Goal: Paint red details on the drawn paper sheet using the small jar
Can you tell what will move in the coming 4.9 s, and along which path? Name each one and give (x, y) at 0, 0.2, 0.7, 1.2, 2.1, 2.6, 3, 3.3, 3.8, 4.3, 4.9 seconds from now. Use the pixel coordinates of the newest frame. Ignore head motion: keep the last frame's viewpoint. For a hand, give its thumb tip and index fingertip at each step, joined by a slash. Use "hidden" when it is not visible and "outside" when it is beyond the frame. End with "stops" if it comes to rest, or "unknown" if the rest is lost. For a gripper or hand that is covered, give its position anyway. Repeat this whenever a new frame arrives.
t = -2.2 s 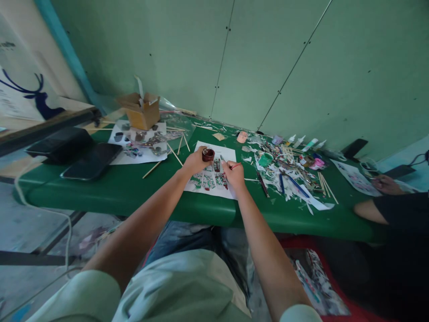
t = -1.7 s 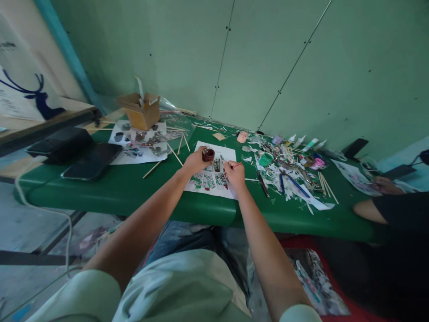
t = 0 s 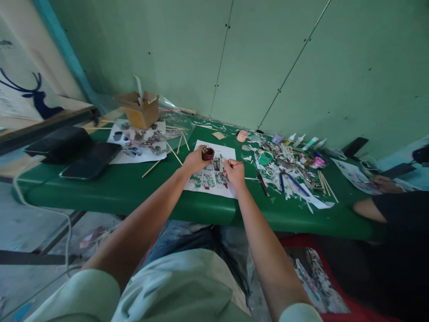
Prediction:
thin red paintbrush: (233, 165) (231, 164) (231, 164) (234, 163) (231, 161) (231, 161) (236, 161) (235, 160) (235, 160) (237, 161) (240, 170)
left hand: (212, 162)/(206, 147) (212, 162)/(206, 147) (212, 162)/(206, 147) (212, 162)/(207, 149) (212, 165)/(217, 150) (213, 166)/(218, 150) (212, 165)/(216, 150) (213, 165)/(215, 150) (213, 164)/(214, 150) stops
right hand: (224, 160)/(227, 171) (223, 160)/(227, 171) (223, 160)/(227, 171) (227, 157)/(230, 170) (227, 157)/(225, 163) (229, 156)/(226, 161) (234, 154)/(230, 160) (233, 155)/(229, 159) (231, 158)/(231, 158) (236, 154)/(234, 157) (244, 160)/(236, 171)

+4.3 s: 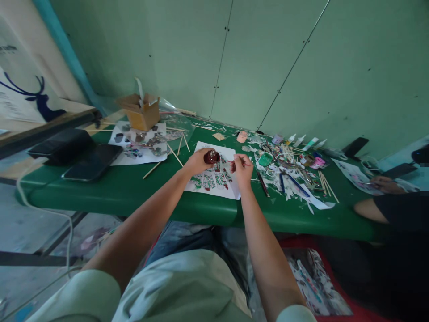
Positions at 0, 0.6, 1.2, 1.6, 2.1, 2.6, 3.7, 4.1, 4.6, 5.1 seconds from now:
thin red paintbrush: (237, 162) (240, 171) (238, 178) (238, 177) (239, 176) (238, 178) (241, 171) (240, 171) (241, 177) (239, 176)
right hand: (236, 155)/(235, 158) (244, 161)/(237, 172) (233, 167)/(234, 178) (232, 168)/(234, 178) (233, 167)/(234, 178) (233, 167)/(233, 178) (250, 165)/(239, 171) (240, 164)/(231, 167) (239, 165)/(235, 176) (233, 167)/(233, 178)

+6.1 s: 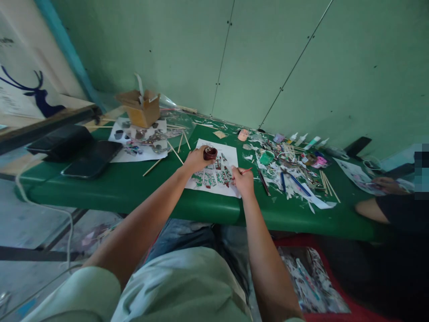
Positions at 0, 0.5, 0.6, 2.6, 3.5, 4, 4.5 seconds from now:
thin red paintbrush: (241, 173) (241, 173) (241, 174) (242, 172) (249, 156) (237, 157) (234, 156)
left hand: (215, 161)/(209, 147) (215, 161)/(209, 148) (215, 162)/(209, 147) (197, 140)/(193, 136) (213, 155)/(209, 142) (212, 161)/(214, 147) (211, 161)/(216, 147)
right hand: (233, 166)/(233, 177) (233, 166)/(233, 177) (235, 165)/(235, 176) (246, 161)/(238, 171) (258, 148)/(246, 154) (245, 147)/(234, 156) (235, 149)/(230, 156)

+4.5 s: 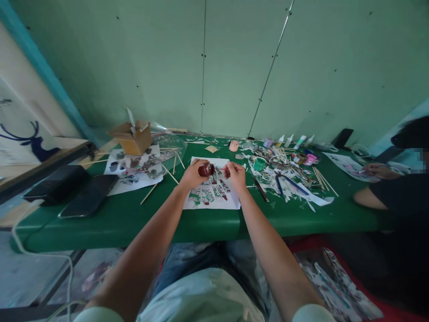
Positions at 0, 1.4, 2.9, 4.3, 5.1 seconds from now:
thin red paintbrush: (228, 168) (234, 182) (235, 181) (239, 182) (240, 181)
right hand: (228, 162)/(224, 169) (227, 174)/(229, 185) (226, 176)/(229, 187) (235, 171)/(234, 182) (239, 170)/(236, 182)

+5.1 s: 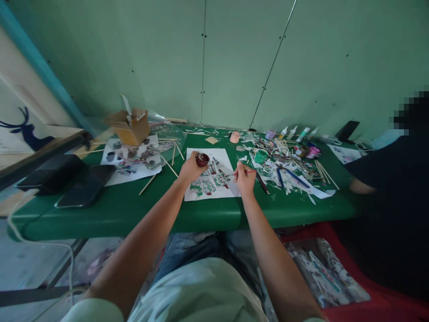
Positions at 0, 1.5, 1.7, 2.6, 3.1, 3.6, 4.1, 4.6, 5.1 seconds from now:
thin red paintbrush: (240, 173) (242, 175) (245, 167) (231, 160) (230, 160) (232, 161) (231, 161) (231, 161) (227, 163)
left hand: (208, 167)/(200, 155) (206, 162)/(195, 153) (208, 166)/(199, 155) (211, 173)/(211, 158) (211, 173)/(211, 158) (211, 173)/(210, 158) (209, 172)/(211, 158) (211, 172)/(210, 157) (210, 167)/(201, 157)
right hand: (240, 162)/(236, 174) (243, 161)/(237, 174) (243, 153)/(238, 167) (233, 150)/(226, 160) (228, 152)/(224, 162) (231, 151)/(226, 162) (228, 152)/(224, 162) (231, 151)/(226, 161) (217, 159)/(220, 171)

